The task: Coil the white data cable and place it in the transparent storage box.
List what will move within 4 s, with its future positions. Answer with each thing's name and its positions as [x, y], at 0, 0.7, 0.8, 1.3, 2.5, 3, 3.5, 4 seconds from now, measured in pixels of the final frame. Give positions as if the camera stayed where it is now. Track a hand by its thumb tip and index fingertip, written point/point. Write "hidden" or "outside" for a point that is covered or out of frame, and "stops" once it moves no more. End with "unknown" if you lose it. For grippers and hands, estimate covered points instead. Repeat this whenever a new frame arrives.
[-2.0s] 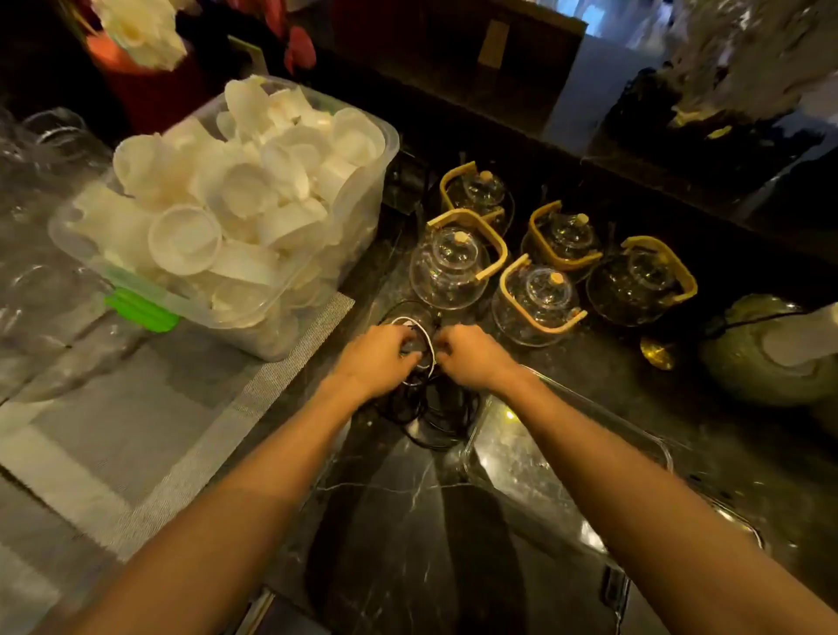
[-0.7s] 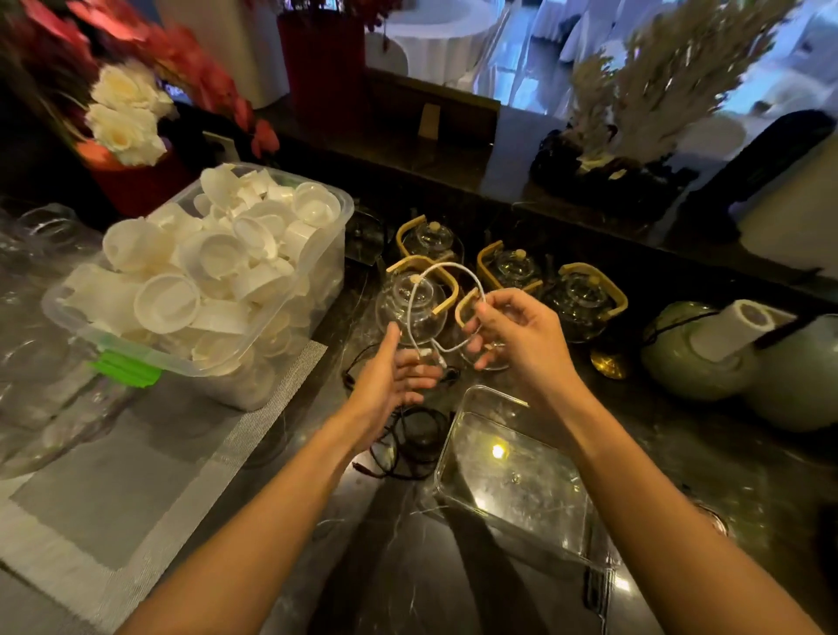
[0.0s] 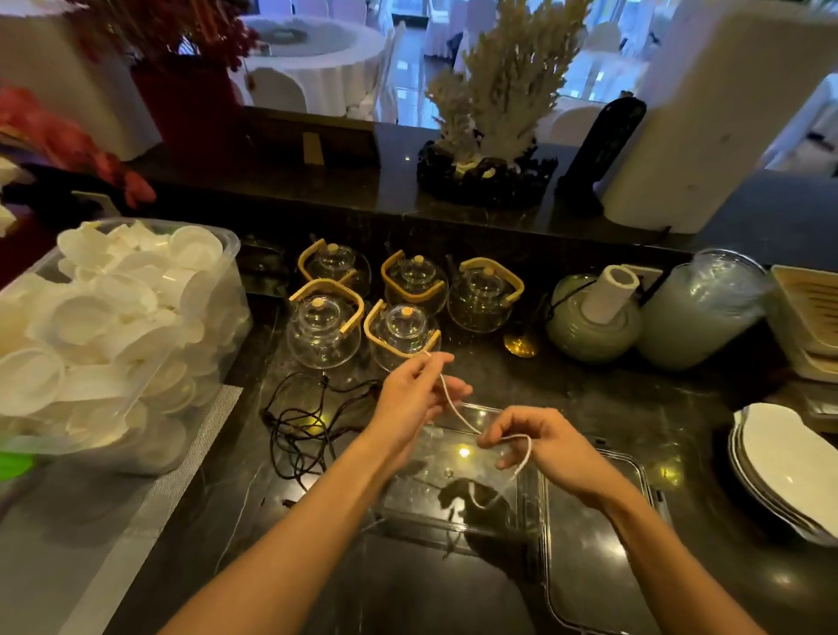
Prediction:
white data cable: [482, 435] [476, 439] [474, 442] [426, 402] [416, 407] [428, 435] [442, 408] [436, 403]
left hand: [442, 358]/[454, 359] [468, 415]/[475, 409] [458, 392]/[466, 389] [411, 343]/[456, 354] [417, 355]/[447, 376] [432, 390]/[466, 420] [428, 364]/[420, 389] [419, 355]/[429, 370]
right hand: [506, 452]/[487, 446] [447, 369]/[441, 381] [451, 370]/[442, 380] [430, 424]/[438, 465] [440, 437]/[472, 461] [434, 397]/[439, 422] [449, 453]/[442, 441] [456, 445]/[431, 432]

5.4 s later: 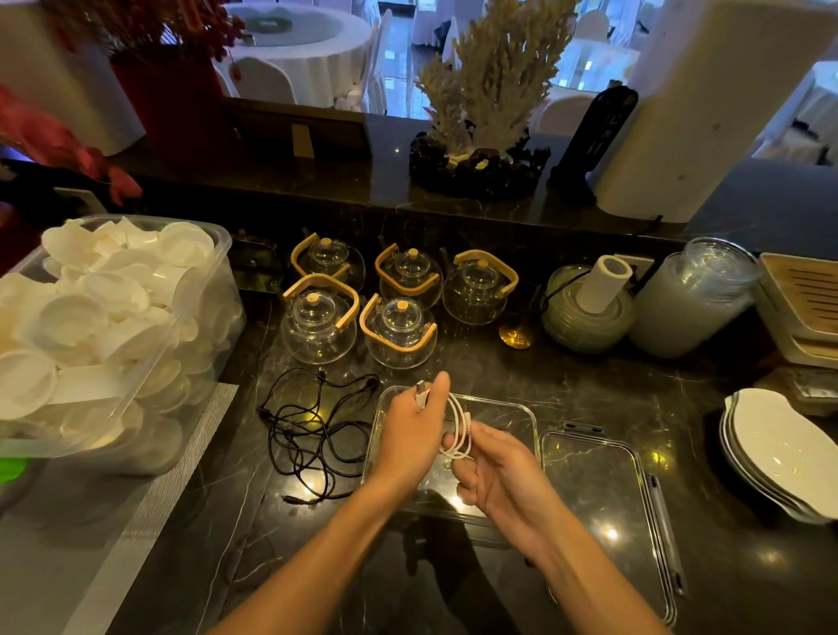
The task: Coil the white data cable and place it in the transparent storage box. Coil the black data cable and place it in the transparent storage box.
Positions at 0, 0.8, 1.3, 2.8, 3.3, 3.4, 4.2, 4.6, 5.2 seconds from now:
white data cable: [454, 427] [457, 424] [451, 417] [440, 437] [433, 427] [432, 429] [415, 439] stops
left hand: [444, 375]/[439, 418] [449, 392]/[453, 429] [444, 389]/[442, 439] [451, 434]/[436, 436] [418, 428]/[419, 421] [416, 429]/[414, 418] [380, 406]/[380, 386] [309, 396]/[297, 381] [296, 389]/[302, 391]
right hand: [464, 426]/[446, 429] [456, 425]/[459, 420] [496, 391]/[487, 385] [454, 434]/[454, 439] [433, 434]/[439, 436] [432, 436]/[440, 437] [421, 395]/[423, 398] [336, 374]/[337, 372] [309, 397]/[312, 407]

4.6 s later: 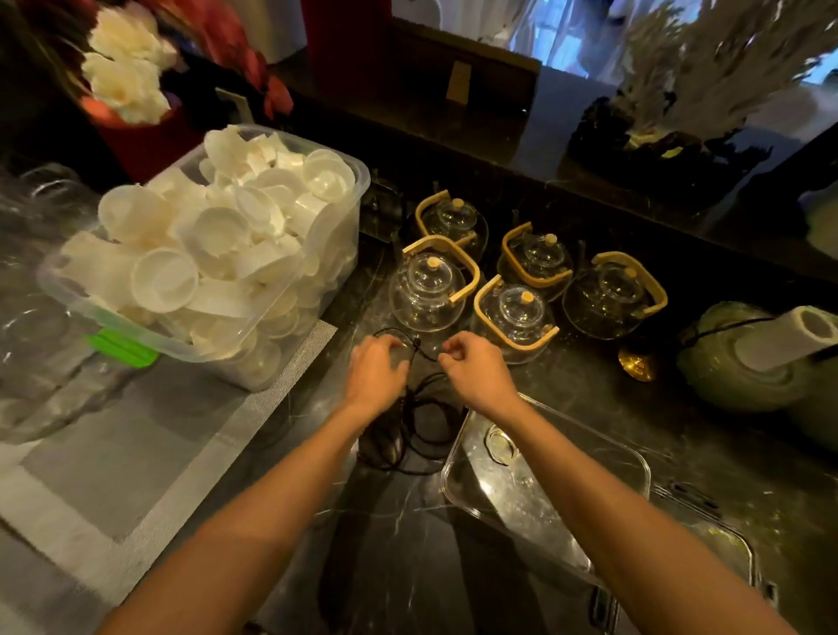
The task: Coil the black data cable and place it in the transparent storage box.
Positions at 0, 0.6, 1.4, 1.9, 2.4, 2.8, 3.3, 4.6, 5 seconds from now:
black data cable: [399, 426] [399, 410] [432, 405] [563, 434] [602, 451] [609, 479] [618, 576] [579, 438] [567, 459]
left hand: [407, 364]/[397, 344] [396, 354]/[401, 356] [423, 309]/[436, 301] [532, 304]/[556, 313] [564, 435]/[576, 452] [604, 429]/[601, 430] [608, 401]/[637, 414] [619, 381]/[654, 426] [616, 427]/[618, 476]
right hand: [442, 352]/[442, 349] [402, 362]/[402, 373] [442, 378]/[438, 379] [597, 388]/[577, 413] [695, 396]/[669, 385] [650, 413]/[642, 422] [642, 443]/[630, 450] [558, 467]/[589, 493] [591, 451]/[630, 471]

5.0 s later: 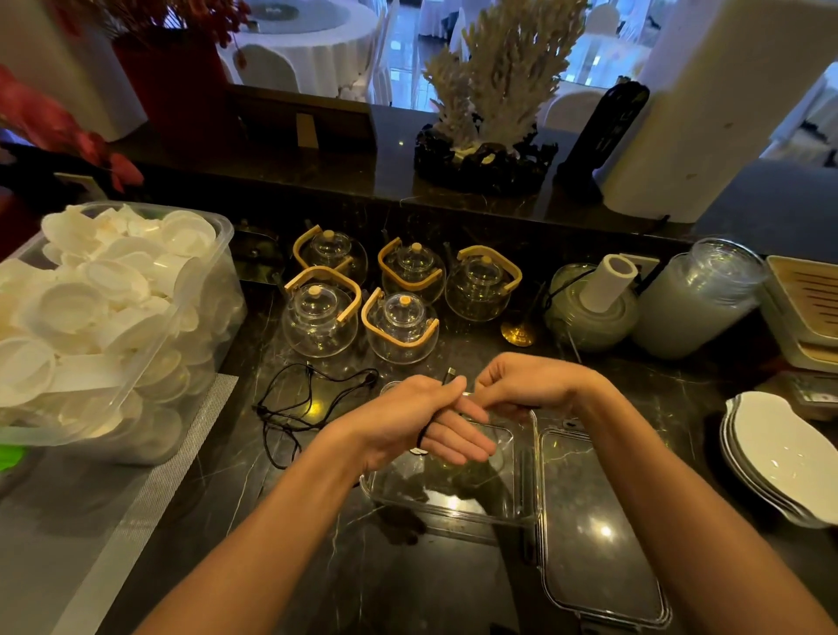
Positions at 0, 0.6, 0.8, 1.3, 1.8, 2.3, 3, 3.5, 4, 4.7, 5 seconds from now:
black data cable: [433, 416] [426, 383] [425, 383] [440, 401] [444, 390] [441, 395] [460, 382] [451, 389] [463, 395] [450, 396] [449, 403]
left hand: [465, 378]/[483, 419] [421, 343]/[450, 353] [408, 336]/[437, 336] [436, 328]/[478, 342] [443, 373]/[477, 395] [448, 352]/[454, 371] [432, 342]/[428, 373] [423, 343]/[439, 359] [449, 351]/[450, 378] [434, 354]/[448, 395] [433, 363]/[447, 401]
right hand: [463, 407]/[492, 412] [443, 362]/[435, 381] [428, 395]/[420, 432] [492, 395]/[519, 402] [462, 344]/[464, 372] [448, 434]/[453, 457] [466, 408]/[455, 417] [470, 412]/[460, 399] [470, 415]/[467, 415] [456, 423]/[453, 422] [456, 415]/[438, 410]

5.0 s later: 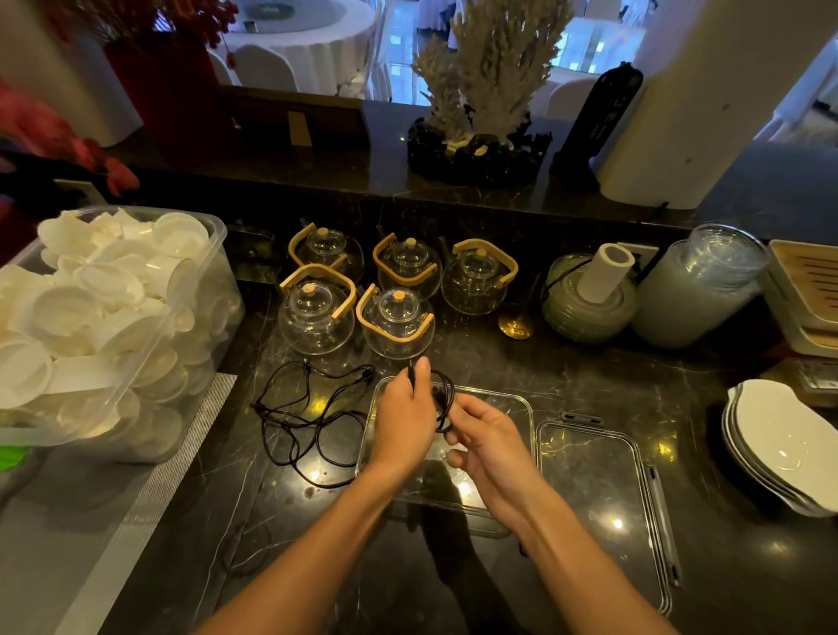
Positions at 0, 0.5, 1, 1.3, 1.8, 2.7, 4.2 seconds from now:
black data cable: [440, 397] [448, 401] [452, 412] [465, 419] [451, 405] [452, 449] [453, 439]
left hand: [423, 357]/[437, 394] [440, 374]/[448, 402] [456, 402]/[462, 399] [463, 411]/[466, 426] [447, 388]/[460, 403] [452, 442]/[455, 448] [460, 434]/[448, 424]
right hand: [446, 408]/[429, 404] [445, 406]/[451, 387] [469, 390]/[471, 380] [498, 375]/[502, 371] [469, 397]/[464, 394] [460, 440]/[447, 439] [464, 427]/[454, 414]

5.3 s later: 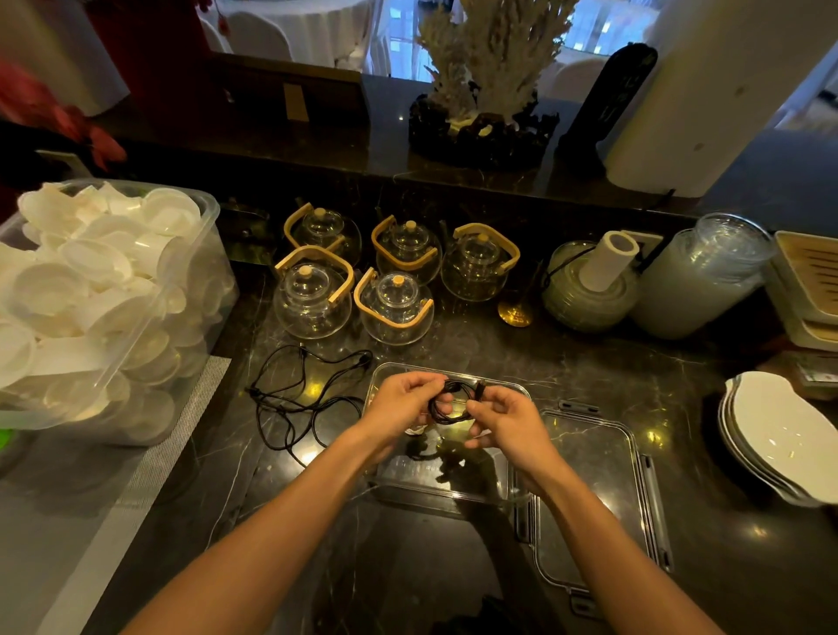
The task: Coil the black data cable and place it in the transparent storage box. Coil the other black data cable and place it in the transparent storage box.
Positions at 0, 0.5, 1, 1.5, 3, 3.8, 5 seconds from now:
black data cable: [453, 402] [465, 423] [465, 421] [461, 424] [461, 424] [461, 424] hidden
black data cable: [305, 403] [305, 403] [305, 403] [305, 403] [290, 393] [288, 338] [315, 394]
left hand: [440, 388]/[448, 381] [445, 414]/[452, 413] [450, 413]/[453, 418] [360, 366]/[360, 361] [279, 400]/[278, 404] [315, 350]/[322, 367] [302, 324]/[311, 316]
right hand: [470, 408]/[469, 402] [478, 423]/[474, 415] [485, 431]/[472, 426] [479, 348]/[470, 342] [294, 325]/[295, 331] [365, 184]/[345, 181] [325, 353]/[310, 364]

